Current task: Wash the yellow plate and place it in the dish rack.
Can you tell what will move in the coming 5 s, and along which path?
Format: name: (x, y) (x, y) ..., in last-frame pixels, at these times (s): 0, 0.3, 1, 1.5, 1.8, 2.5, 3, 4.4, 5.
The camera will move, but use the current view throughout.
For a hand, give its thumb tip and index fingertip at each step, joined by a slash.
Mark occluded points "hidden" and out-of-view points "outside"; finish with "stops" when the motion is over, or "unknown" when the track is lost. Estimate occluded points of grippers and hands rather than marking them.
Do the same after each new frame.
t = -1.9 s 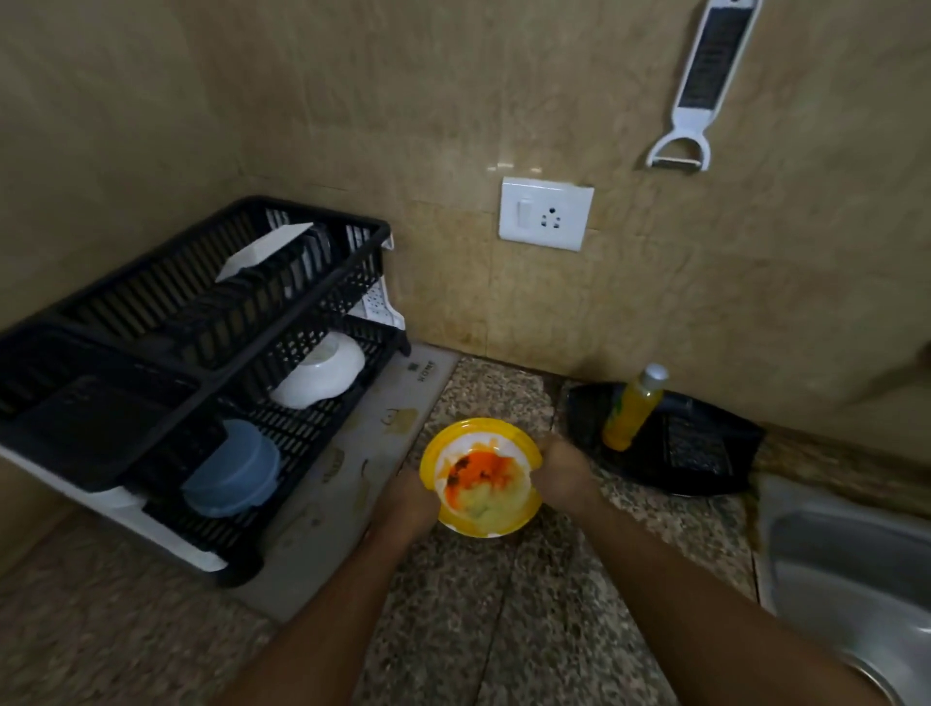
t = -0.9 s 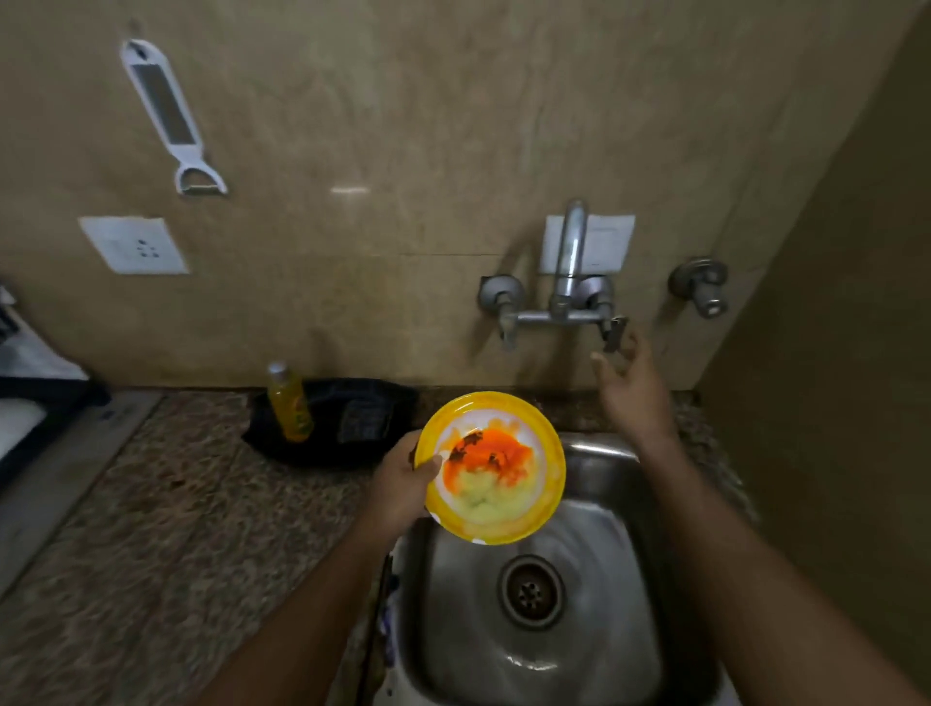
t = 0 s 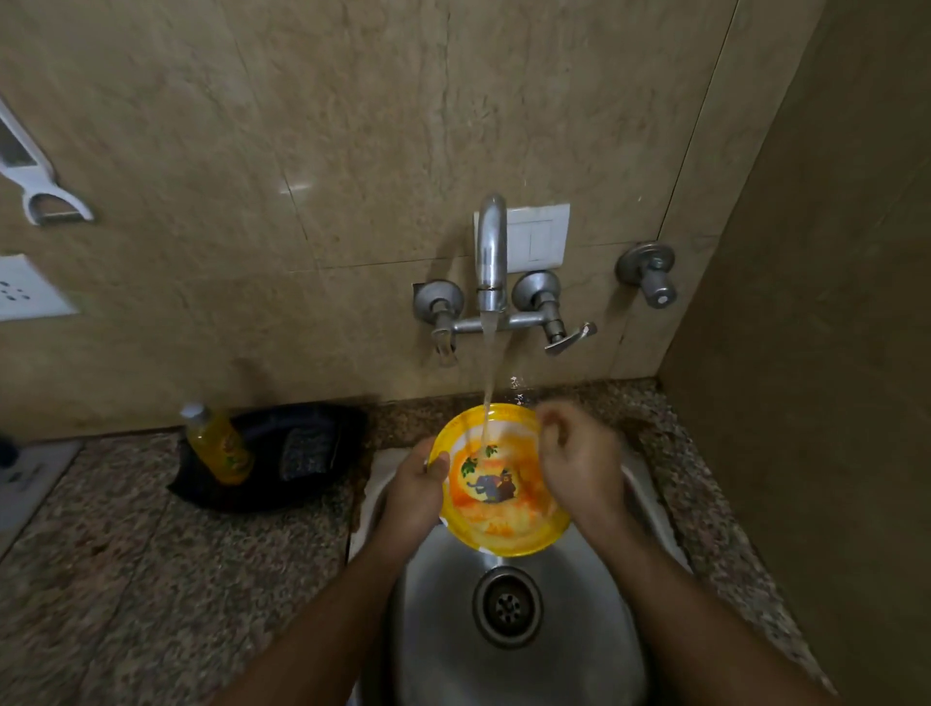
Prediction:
yellow-rimmed plate: (500, 480) (513, 478) (511, 469) (494, 468) (509, 472) (492, 478) (480, 473) (510, 466) (501, 476)
left hand: (444, 452)/(457, 440) (461, 449)/(467, 435) (464, 435)/(470, 420) (460, 420)/(470, 410) (464, 417)/(478, 426) (453, 420)/(462, 431) (454, 407)/(461, 419) (475, 441)/(477, 430) (451, 435)/(467, 448)
right hand: (551, 424)/(540, 411) (478, 519)/(469, 470) (496, 524)/(483, 454) (529, 507)/(512, 479) (460, 504)/(460, 451) (493, 501)/(493, 454) (497, 562)/(496, 511) (556, 459)/(560, 452) (509, 512)/(515, 466)

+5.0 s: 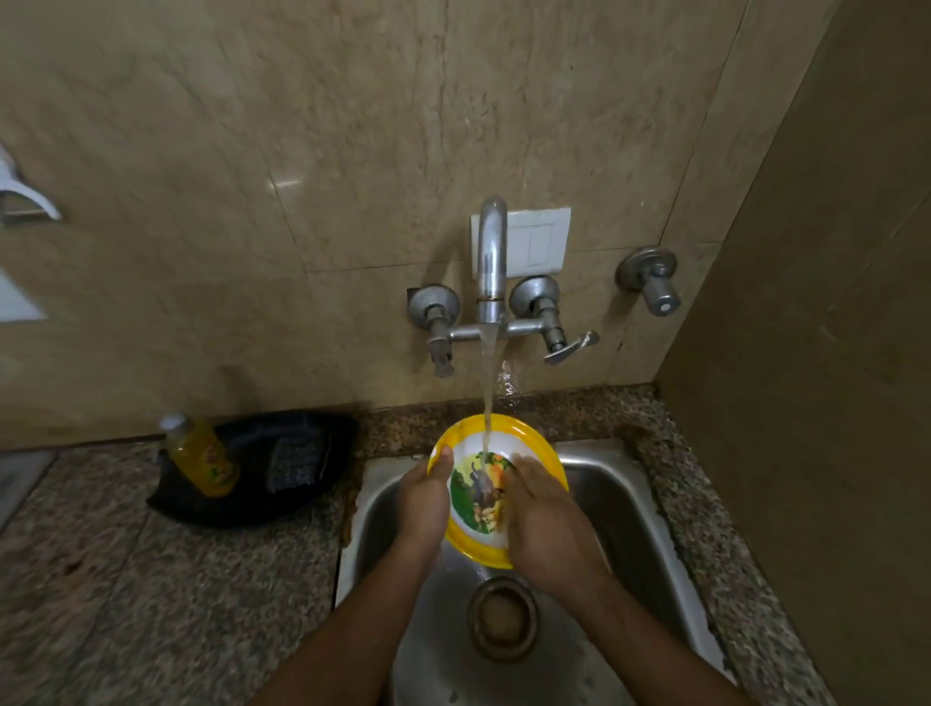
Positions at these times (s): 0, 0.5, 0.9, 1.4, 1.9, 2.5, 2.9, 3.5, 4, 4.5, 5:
yellow-rimmed plate: (498, 489) (506, 496) (512, 485) (510, 490) (462, 482) (513, 510) (512, 518) (515, 509) (522, 474) (525, 457) (527, 452)
left hand: (446, 446)/(462, 459) (456, 449)/(464, 478) (467, 439)/(474, 466) (461, 444)/(470, 466) (433, 442)/(440, 435) (455, 454)/(471, 470) (455, 470)/(462, 481) (451, 462)/(461, 474) (467, 431)/(480, 445) (467, 414)/(478, 421) (468, 417)/(481, 418)
right hand: (506, 526)/(511, 477) (469, 520)/(459, 469) (467, 507)/(471, 449) (465, 511)/(465, 459) (520, 481)/(524, 493) (473, 526)/(470, 474) (461, 537)/(462, 499) (467, 522)/(472, 473) (468, 502)/(479, 441) (481, 553)/(467, 453) (486, 547)/(468, 453)

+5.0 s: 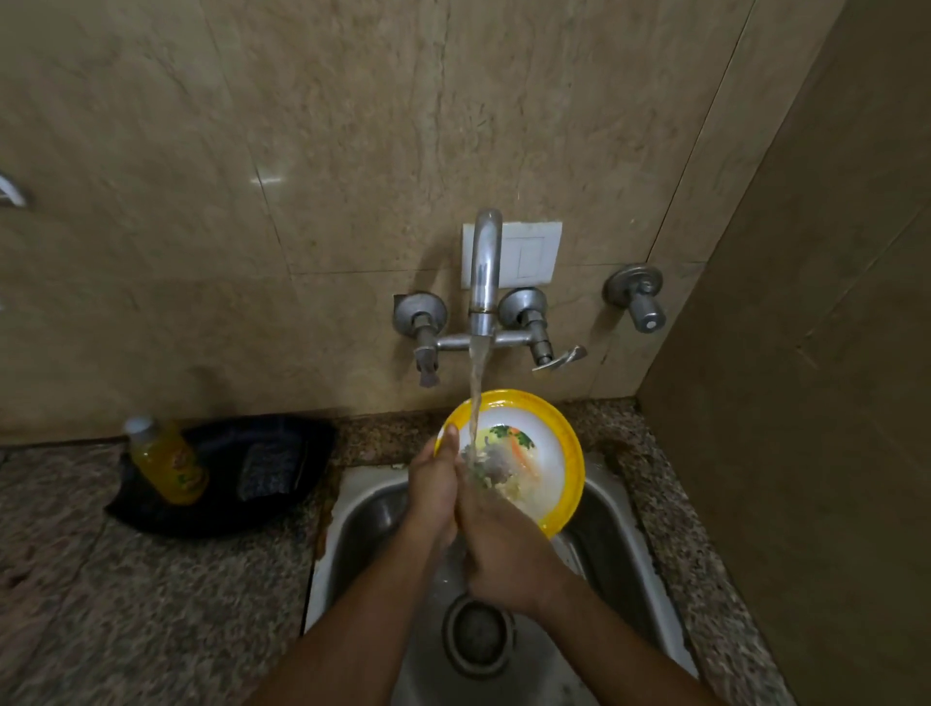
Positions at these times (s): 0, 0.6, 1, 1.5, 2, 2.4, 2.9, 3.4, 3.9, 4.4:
yellow-rimmed plate: (511, 466) (487, 472) (476, 467) (468, 472) (463, 482) (464, 476) (462, 473) (468, 501) (462, 516) (462, 535)
left hand: (453, 429)/(465, 430) (440, 427)/(457, 431) (440, 413)/(456, 431) (427, 412)/(437, 440) (421, 437)/(435, 444) (429, 428)/(441, 442) (429, 423)/(436, 446) (425, 451)/(430, 477) (425, 461)/(426, 481) (424, 485)/(431, 498)
right hand: (467, 563)/(451, 466) (481, 577)/(445, 486) (475, 583)/(443, 500) (478, 579)/(454, 508) (465, 560)/(455, 477) (459, 585)/(438, 508) (455, 589)/(437, 509) (449, 556)/(451, 501) (446, 548)/(456, 489) (437, 560)/(437, 501)

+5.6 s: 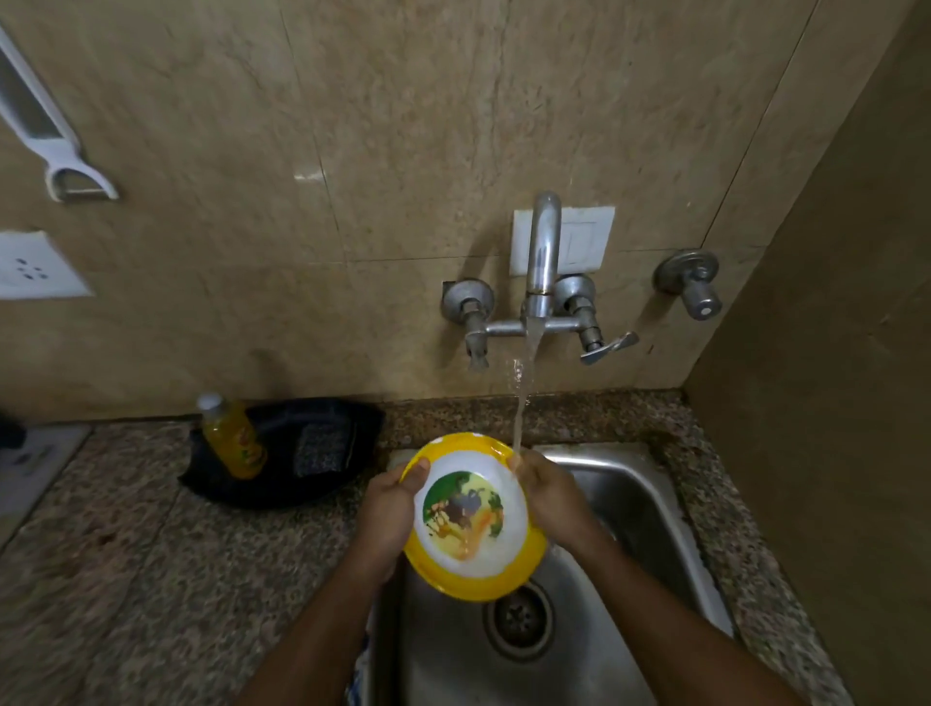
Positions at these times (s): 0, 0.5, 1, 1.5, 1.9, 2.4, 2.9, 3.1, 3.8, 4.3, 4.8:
yellow-rimmed plate: (471, 515) (480, 523) (469, 496) (463, 531) (471, 479) (515, 460) (506, 474) (503, 486) (492, 491) (498, 494) (517, 498)
left hand: (426, 462)/(440, 467) (483, 440)/(467, 472) (435, 439)/(439, 457) (468, 454)/(454, 482) (431, 426)/(442, 435) (480, 418)/(490, 427) (473, 441)/(486, 445) (468, 421)/(480, 456) (467, 423)/(493, 447) (455, 427)/(480, 454) (478, 429)/(489, 452)
right hand: (508, 462)/(500, 465) (498, 445)/(504, 446) (503, 452)/(504, 454) (487, 465)/(490, 458) (501, 487)/(495, 479) (548, 438)/(546, 443) (521, 531)/(517, 460) (495, 476)/(509, 421) (481, 457)/(482, 429) (491, 452)/(492, 413) (580, 455)/(550, 466)

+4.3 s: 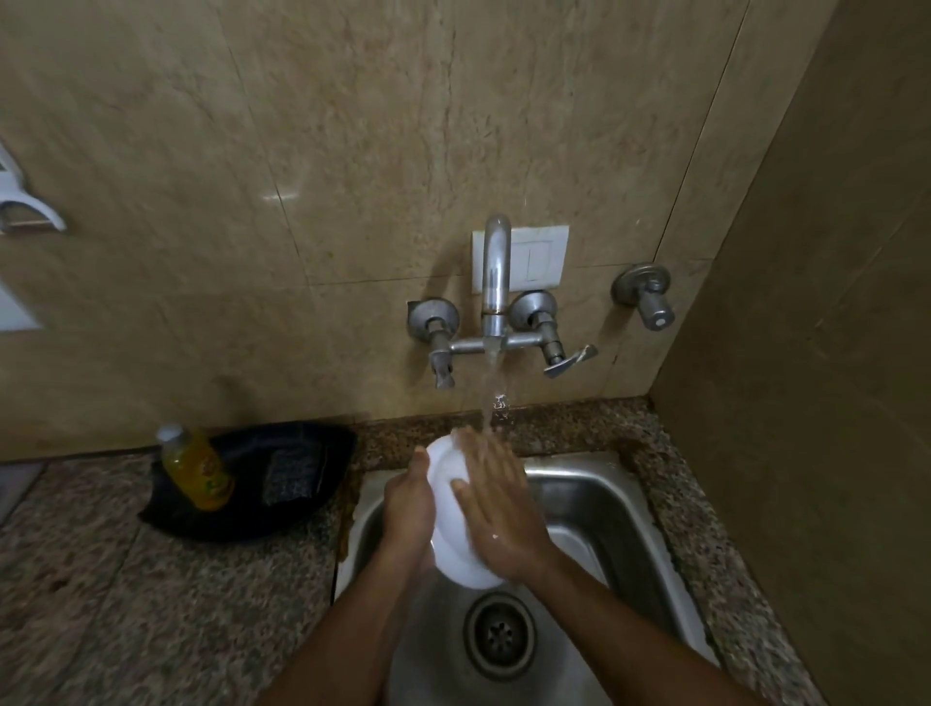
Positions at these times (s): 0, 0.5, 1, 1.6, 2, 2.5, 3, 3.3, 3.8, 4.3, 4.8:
yellow-rimmed plate: (468, 511) (488, 515) (463, 499) (442, 492) (457, 483) (487, 468) (515, 485) (507, 491) (471, 495) (478, 495) (483, 502)
left hand: (423, 446)/(450, 472) (445, 447)/(458, 469) (398, 450)/(417, 458) (376, 468)/(400, 468) (399, 492)/(411, 482) (426, 462)/(440, 459) (470, 454)/(485, 450) (462, 475)/(474, 464) (421, 460)/(439, 471) (423, 462)/(447, 465) (420, 452)/(439, 468)
right hand: (459, 469)/(459, 429) (548, 467)/(520, 480) (502, 458)/(494, 466) (490, 460)/(470, 445) (511, 441)/(492, 434) (541, 458)/(528, 453) (555, 484)/(539, 472) (554, 475)/(536, 467) (507, 451)/(514, 429) (448, 520)/(436, 459) (551, 471)/(512, 509)

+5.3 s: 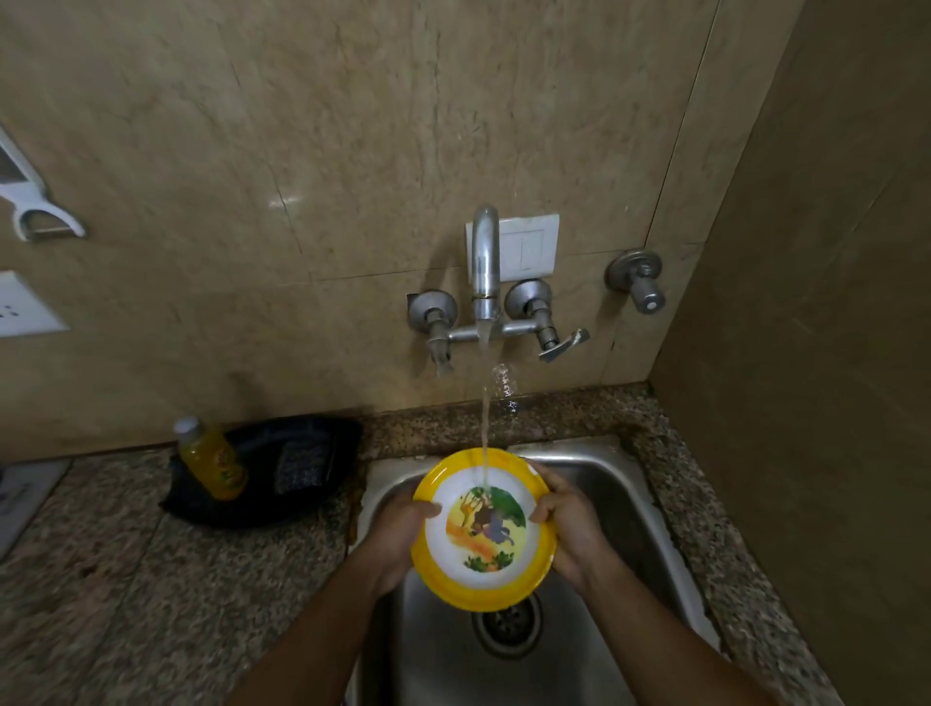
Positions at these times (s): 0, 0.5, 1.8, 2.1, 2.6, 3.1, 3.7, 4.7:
yellow-rimmed plate: (483, 528) (477, 524) (465, 473) (451, 492) (429, 539) (451, 515) (454, 530) (449, 508)
left hand: (436, 516)/(442, 495) (429, 477)/(442, 498) (410, 455)/(427, 427) (387, 491)/(397, 456) (358, 536)/(368, 499) (369, 515)/(369, 502) (374, 526)/(364, 531) (372, 527)/(367, 515)
right hand: (534, 523)/(514, 472) (525, 503)/(502, 476) (505, 476)/(502, 442) (523, 491)/(504, 457) (516, 558)/(487, 498) (541, 529)/(510, 476) (552, 567)/(513, 495) (534, 515)/(522, 500)

